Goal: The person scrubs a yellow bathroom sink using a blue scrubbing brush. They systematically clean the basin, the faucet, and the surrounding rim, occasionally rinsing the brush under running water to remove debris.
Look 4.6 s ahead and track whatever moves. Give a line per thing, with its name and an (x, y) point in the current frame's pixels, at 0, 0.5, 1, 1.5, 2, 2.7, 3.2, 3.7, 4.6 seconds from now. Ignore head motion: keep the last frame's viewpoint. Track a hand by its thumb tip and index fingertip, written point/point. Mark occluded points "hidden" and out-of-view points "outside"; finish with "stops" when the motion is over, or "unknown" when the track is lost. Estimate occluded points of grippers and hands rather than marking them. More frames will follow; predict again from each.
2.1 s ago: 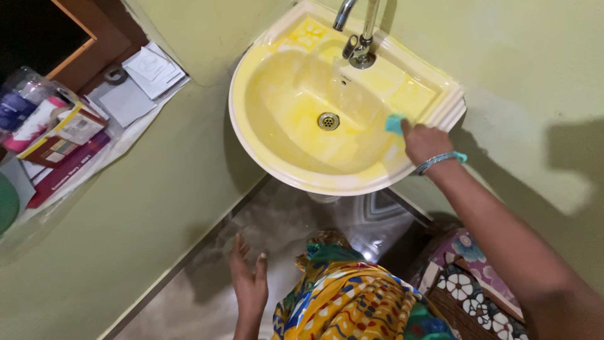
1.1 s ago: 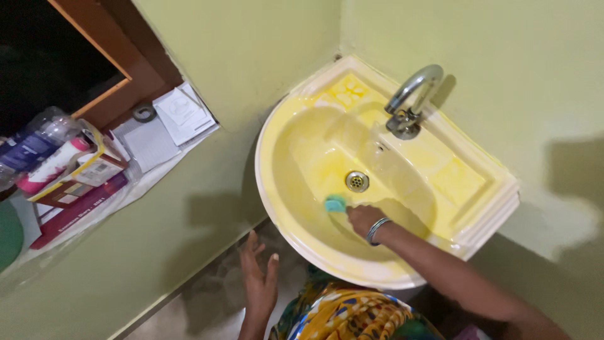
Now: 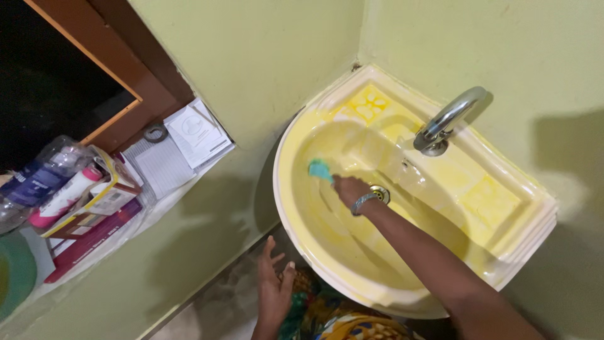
blue scrubbing brush: (322, 171) (372, 236) (330, 144) (356, 227) (352, 134) (381, 103) (355, 110) (388, 120) (398, 123)
left hand: (290, 261)/(269, 239) (289, 261)/(267, 238) (292, 256)/(270, 233) (292, 256)/(270, 232) (289, 254)/(267, 232) (301, 240)/(283, 215) (287, 229)/(273, 204) (269, 227)/(255, 202) (274, 212)/(259, 188)
right hand: (333, 187)/(335, 181) (386, 244)/(384, 239) (345, 163)/(343, 151) (370, 237)/(373, 235) (363, 157)/(363, 137) (384, 122)/(389, 107) (363, 133)/(366, 114) (386, 142)/(395, 126) (390, 150)/(402, 131)

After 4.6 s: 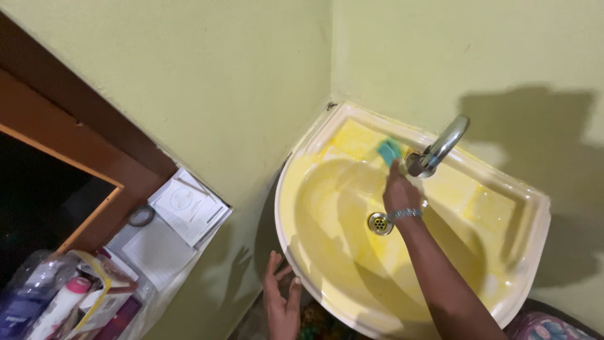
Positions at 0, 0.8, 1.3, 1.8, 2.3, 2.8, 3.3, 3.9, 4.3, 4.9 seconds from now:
blue scrubbing brush: (390, 154) (354, 124) (402, 155) (438, 191) (434, 193) (469, 198) (475, 170) (479, 187) (436, 190) (474, 218)
left hand: (296, 279)/(272, 256) (288, 279)/(265, 257) (301, 285)/(278, 261) (328, 300)/(303, 272) (362, 318)/(336, 287) (377, 329)/(351, 296) outside/(345, 307) (385, 336)/(358, 302) (395, 324)/(367, 290) (388, 328)/(360, 295)
right hand: (388, 181)/(395, 160) (359, 144)/(362, 129) (400, 183)/(410, 164) (453, 217)/(450, 196) (449, 214)/(443, 197) (481, 212)/(478, 197) (489, 187)/(484, 172) (494, 205)/(487, 187) (451, 206)/(445, 189) (494, 236)/(484, 217)

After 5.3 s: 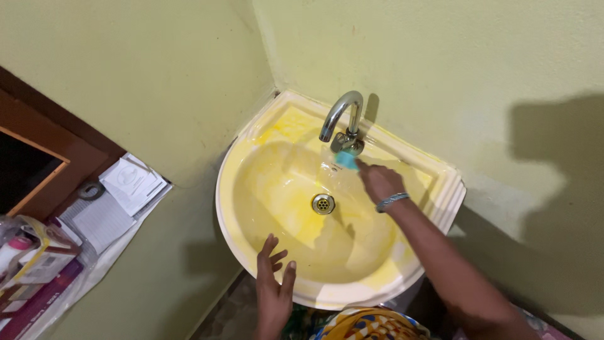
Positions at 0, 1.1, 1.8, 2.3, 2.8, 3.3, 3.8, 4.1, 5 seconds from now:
blue scrubbing brush: (348, 161) (417, 186) (415, 188) (365, 223) (419, 169) (378, 149) (408, 103) (378, 102) (389, 127)
left hand: (291, 264)/(269, 237) (276, 276)/(256, 251) (283, 317)/(278, 294) (303, 336)/(299, 308) (391, 231)/(369, 207) (412, 228)/(387, 208) (378, 219)/(353, 203) (378, 217)/(353, 201) (351, 161)/(319, 136)
right hand: (363, 176)/(357, 159) (432, 199)/(426, 186) (430, 205)/(427, 189) (390, 241)/(384, 212) (437, 182)/(430, 171) (392, 162)/(395, 153) (431, 125)/(424, 106) (397, 132)/(396, 108) (399, 148)/(398, 132)

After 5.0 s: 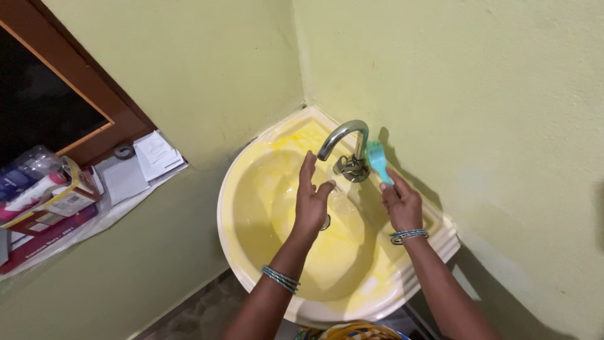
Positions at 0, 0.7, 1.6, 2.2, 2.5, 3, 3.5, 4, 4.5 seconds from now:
blue scrubbing brush: (378, 161) (340, 147) (341, 155) (356, 144) (361, 147) (366, 170) (363, 167) (353, 178) (352, 176)
left hand: (332, 184)/(308, 154) (314, 183)/(308, 151) (299, 164)/(307, 152) (299, 166)/(307, 154) stops
right hand: (383, 184)/(386, 167) (349, 179)/(354, 154) (353, 184)/(356, 161) (367, 175)/(372, 152) (371, 178)/(374, 158) (374, 191)/(375, 176) (373, 191)/(372, 176) (365, 199)/(365, 182) (364, 196)/(363, 184)

